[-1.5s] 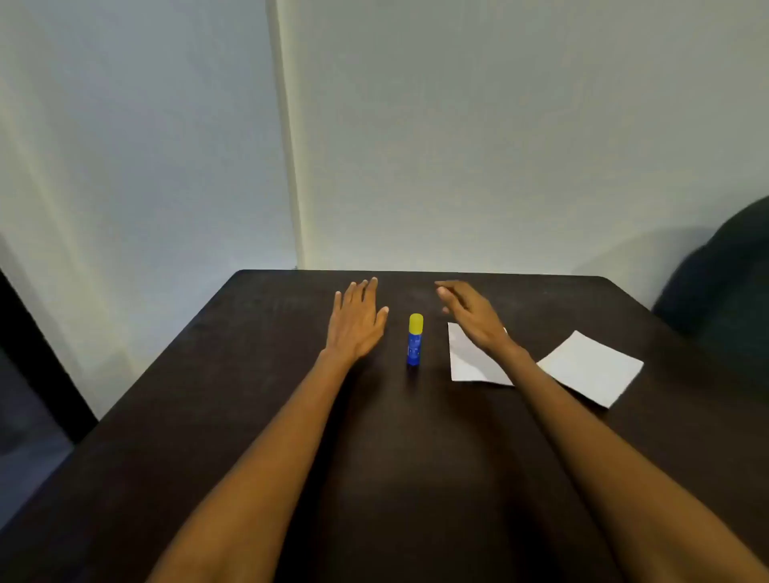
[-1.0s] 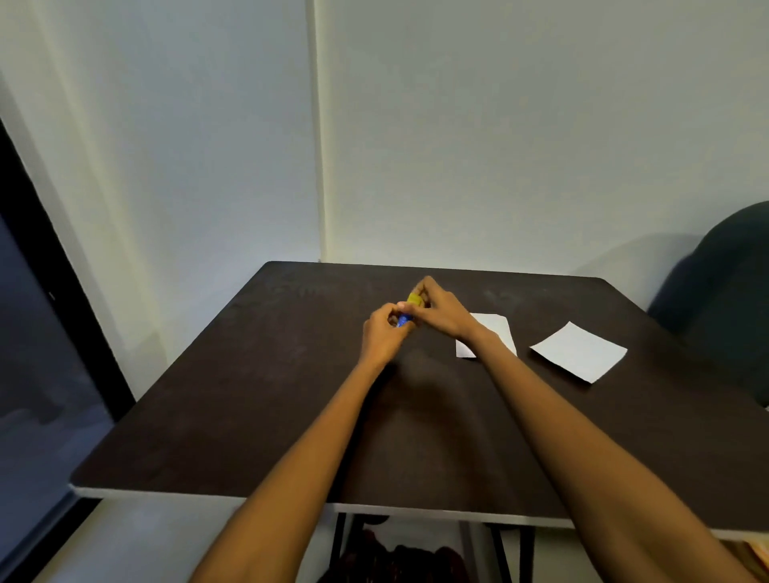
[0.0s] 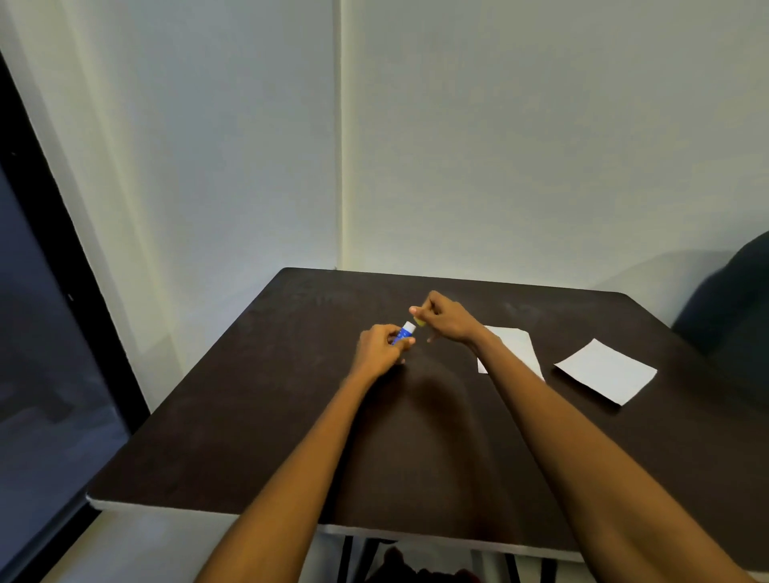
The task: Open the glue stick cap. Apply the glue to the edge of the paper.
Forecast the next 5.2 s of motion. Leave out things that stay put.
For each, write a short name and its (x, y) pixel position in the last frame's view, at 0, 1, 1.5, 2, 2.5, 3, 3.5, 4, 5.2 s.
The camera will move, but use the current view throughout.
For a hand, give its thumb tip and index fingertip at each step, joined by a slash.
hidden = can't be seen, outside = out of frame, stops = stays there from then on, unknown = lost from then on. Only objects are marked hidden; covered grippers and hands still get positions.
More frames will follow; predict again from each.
blue glue stick: (402, 335) (395, 310) (414, 310) (417, 309) (427, 317) stops
yellow glue stick cap: (418, 320) (414, 337) stops
left hand: (411, 340)/(406, 340) (398, 303)/(394, 295) (415, 306)/(411, 296) (417, 307)/(411, 294) (427, 312)/(422, 299) (417, 310)/(411, 296) (432, 314)/(426, 299) stops
right hand: (410, 306)/(426, 315) (429, 320)/(433, 308) (429, 316)/(420, 322) (430, 317)/(421, 328) (441, 311)/(434, 345) (435, 316)/(421, 330) (434, 324)/(425, 332) (436, 323)/(422, 334) (438, 321)/(428, 341)

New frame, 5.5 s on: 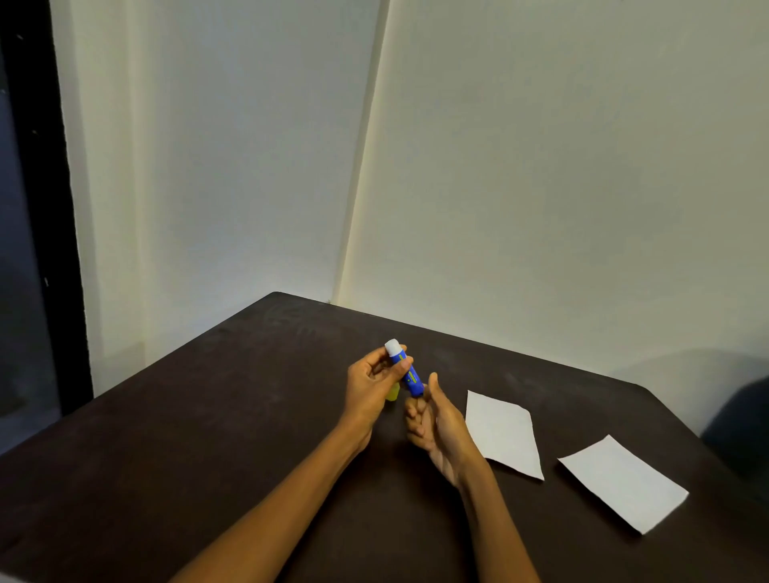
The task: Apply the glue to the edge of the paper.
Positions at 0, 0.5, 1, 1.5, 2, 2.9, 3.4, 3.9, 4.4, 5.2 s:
blue glue stick: (405, 369) (406, 371) (410, 368) (409, 382) (412, 391) (411, 395) (411, 395) (411, 395) (411, 395) (419, 394)
white paper sheet: (505, 434) (505, 434) (505, 434) hidden hidden (509, 423) (490, 434) (432, 480) (420, 476) (423, 474)
left hand: (410, 362)/(405, 344) (412, 365)/(407, 346) (414, 363)/(409, 345) (419, 385)/(413, 371) (424, 399)/(412, 370) (494, 418)/(472, 407) (488, 429)/(474, 426) (402, 459)/(370, 382) (380, 449)/(375, 432) (381, 453)/(378, 436)
right hand: (427, 373)/(403, 403) (419, 379)/(402, 397) (430, 370)/(410, 406) (405, 403)/(405, 379) (410, 413)/(412, 385) (520, 452)/(524, 425) (519, 452)/(511, 439) (460, 466)/(473, 437) (415, 405)/(435, 387) (409, 390)/(415, 381)

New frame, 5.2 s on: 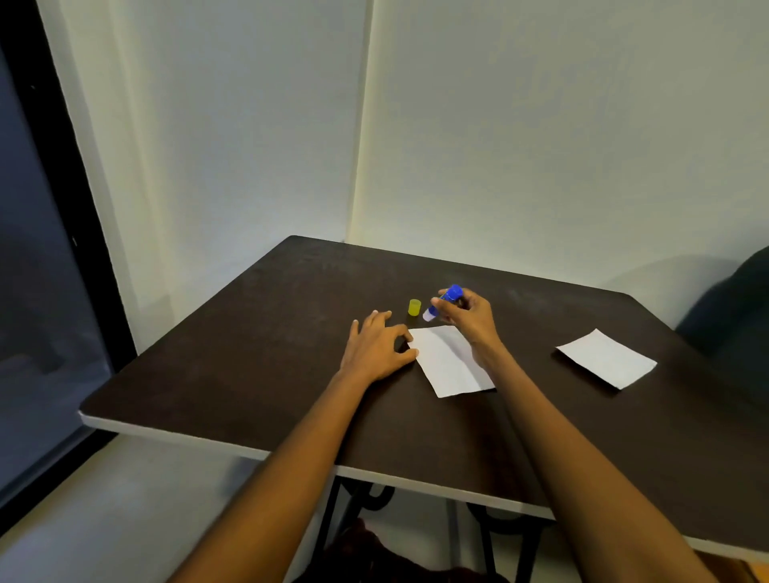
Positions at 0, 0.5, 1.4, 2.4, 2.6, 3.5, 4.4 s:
blue glue stick: (443, 302) (415, 308) (471, 308) (466, 306) (456, 302) (460, 312) (517, 335)
left hand: (415, 350)/(410, 339) (417, 349)/(412, 336) (416, 351)/(411, 336) (436, 350)/(435, 330) (435, 350)/(434, 329) (435, 349)/(431, 327) (448, 344)/(467, 334)
right hand: (434, 300)/(438, 293) (406, 303)/(423, 291) (463, 304)/(478, 294) (459, 302)/(468, 300) (450, 298)/(460, 295) (453, 307)/(463, 299) (507, 326)/(517, 323)

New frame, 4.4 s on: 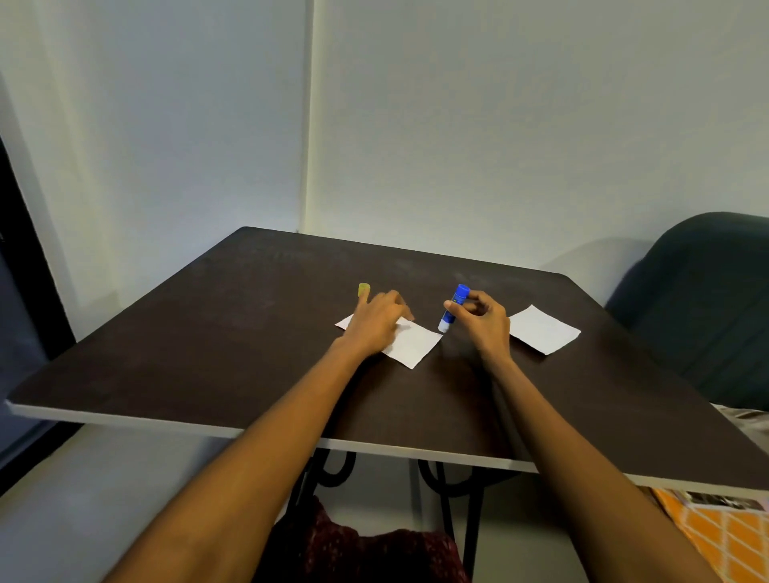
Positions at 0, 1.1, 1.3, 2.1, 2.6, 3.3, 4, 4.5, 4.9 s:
blue glue stick: (453, 309) (436, 295) (437, 298) (462, 318) (463, 307) (435, 300) (449, 318) (464, 339) (473, 351)
white paper sheet: (396, 338) (403, 334) (403, 334) (398, 338) (414, 354) (418, 353) (423, 355) stops
left hand: (393, 322)/(411, 312) (423, 345)/(420, 326) (423, 346)/(420, 326) (427, 343)/(421, 319) (425, 349)/(421, 330) (419, 351)/(417, 331) (418, 349)/(412, 329) stops
right hand: (445, 301)/(454, 298) (427, 291)/(440, 285) (429, 294)/(443, 288) (453, 312)/(463, 307) (455, 302)/(466, 299) (427, 295)/(443, 290) (438, 313)/(452, 308) (456, 331)/(466, 329) (467, 343)/(475, 341)

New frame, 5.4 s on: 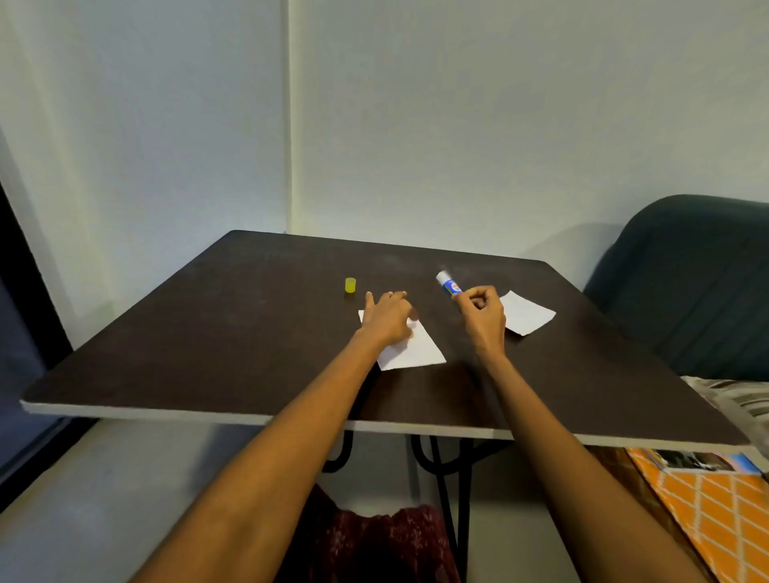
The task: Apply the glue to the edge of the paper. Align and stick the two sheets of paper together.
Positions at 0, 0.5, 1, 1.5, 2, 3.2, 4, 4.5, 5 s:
blue glue stick: (452, 287) (407, 265) (403, 269) (404, 260) stops
white paper sheet: (402, 343) (402, 333) (402, 333) (402, 333) (402, 333) (402, 333) (398, 345) (400, 360) (379, 334)
white paper sheet: (526, 313) (526, 313) (526, 313) (526, 313) (514, 309) (430, 295) (410, 306) (407, 318) (411, 310)
left hand: (410, 326)/(415, 314) (396, 252)/(406, 259) (388, 256)/(401, 264) (429, 263)/(428, 256) (499, 301)/(485, 294) (395, 281)/(394, 287) (362, 309)/(351, 299) (368, 312)/(355, 301) (369, 280)/(371, 282)
right hand: (458, 297)/(462, 300) (405, 271)/(407, 260) (402, 276)/(401, 266) (472, 281)/(459, 270) (531, 322)/(513, 312) (448, 266)/(440, 274) (426, 303)/(422, 310) (426, 306)/(421, 314) (427, 298)/(422, 305)

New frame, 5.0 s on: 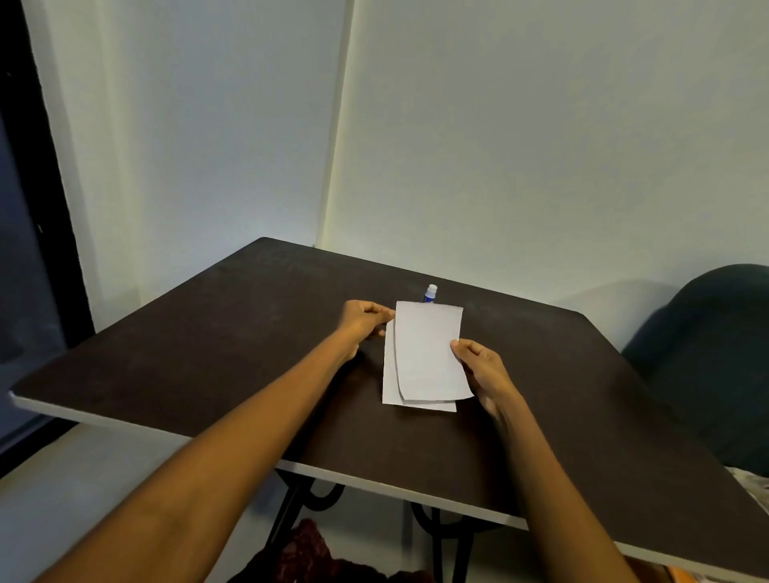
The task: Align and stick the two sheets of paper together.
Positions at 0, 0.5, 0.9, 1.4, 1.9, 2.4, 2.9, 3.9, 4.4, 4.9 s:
white paper sheet: (392, 375) (391, 363) (394, 333) hidden hidden hidden hidden hidden hidden hidden
white paper sheet: (430, 352) (425, 342) (427, 330) (423, 336) (422, 338) (421, 340) (417, 333) (427, 298) (429, 314) (420, 313)
left hand: (390, 313)/(392, 315) (390, 324)/(390, 326) (392, 317)/(392, 319) (389, 318)/(393, 322) (390, 320)/(393, 324) (393, 320)/(392, 324) (390, 316)/(391, 319) (416, 323)/(416, 326) (413, 332)/(414, 334) (415, 329)/(410, 311)
right hand: (450, 342)/(444, 349) (450, 332)/(445, 333) (450, 324)/(444, 326) (445, 327)/(441, 330) (445, 327)/(442, 332) (445, 328)/(441, 333) (442, 323)/(448, 322) (421, 344)/(426, 328) (462, 331)/(456, 326) (440, 340)/(431, 332)

